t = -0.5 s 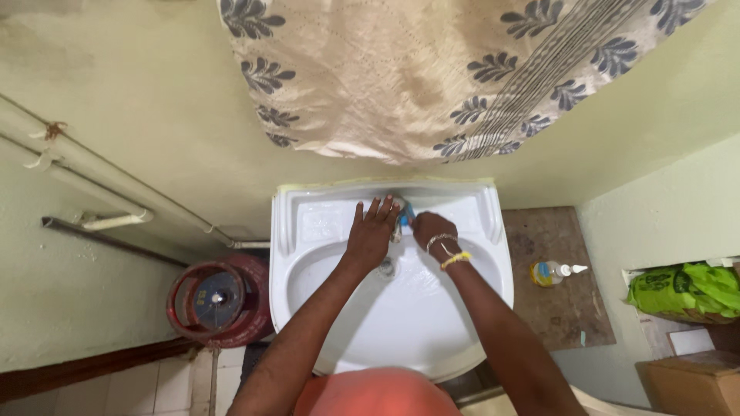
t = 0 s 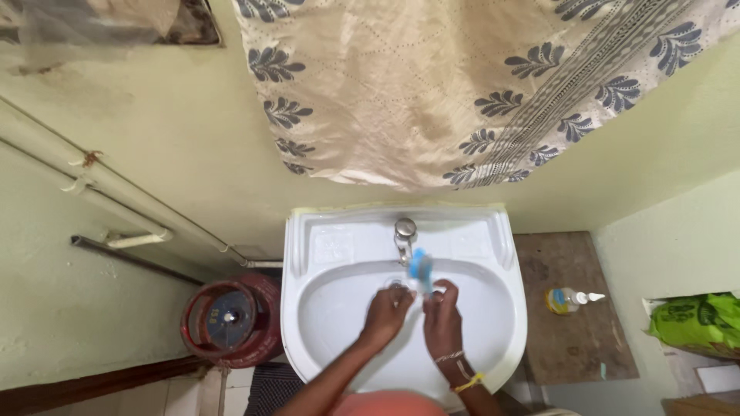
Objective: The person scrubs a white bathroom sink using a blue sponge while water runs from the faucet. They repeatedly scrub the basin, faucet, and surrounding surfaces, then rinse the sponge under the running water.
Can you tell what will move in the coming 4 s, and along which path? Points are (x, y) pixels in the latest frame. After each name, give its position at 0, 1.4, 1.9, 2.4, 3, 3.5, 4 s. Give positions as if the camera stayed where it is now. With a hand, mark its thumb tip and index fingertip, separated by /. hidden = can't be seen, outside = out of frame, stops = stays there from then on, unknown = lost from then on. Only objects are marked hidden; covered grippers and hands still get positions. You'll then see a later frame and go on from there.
blue scrub brush: (420, 267) (335, 229) (339, 237) (330, 250) (330, 245) (333, 233) (358, 254)
left hand: (413, 293)/(411, 296) (333, 242)/(330, 245) (335, 257)/(336, 260) (322, 265)/(322, 269) (323, 268)/(326, 270) (329, 249)/(328, 250) (347, 263)/(346, 264)
right hand: (428, 300)/(436, 285) (404, 264)/(404, 256) (409, 264)/(403, 255) (407, 260)/(401, 239) (408, 260)/(404, 255) (422, 256)/(407, 255) (437, 291)/(422, 282)

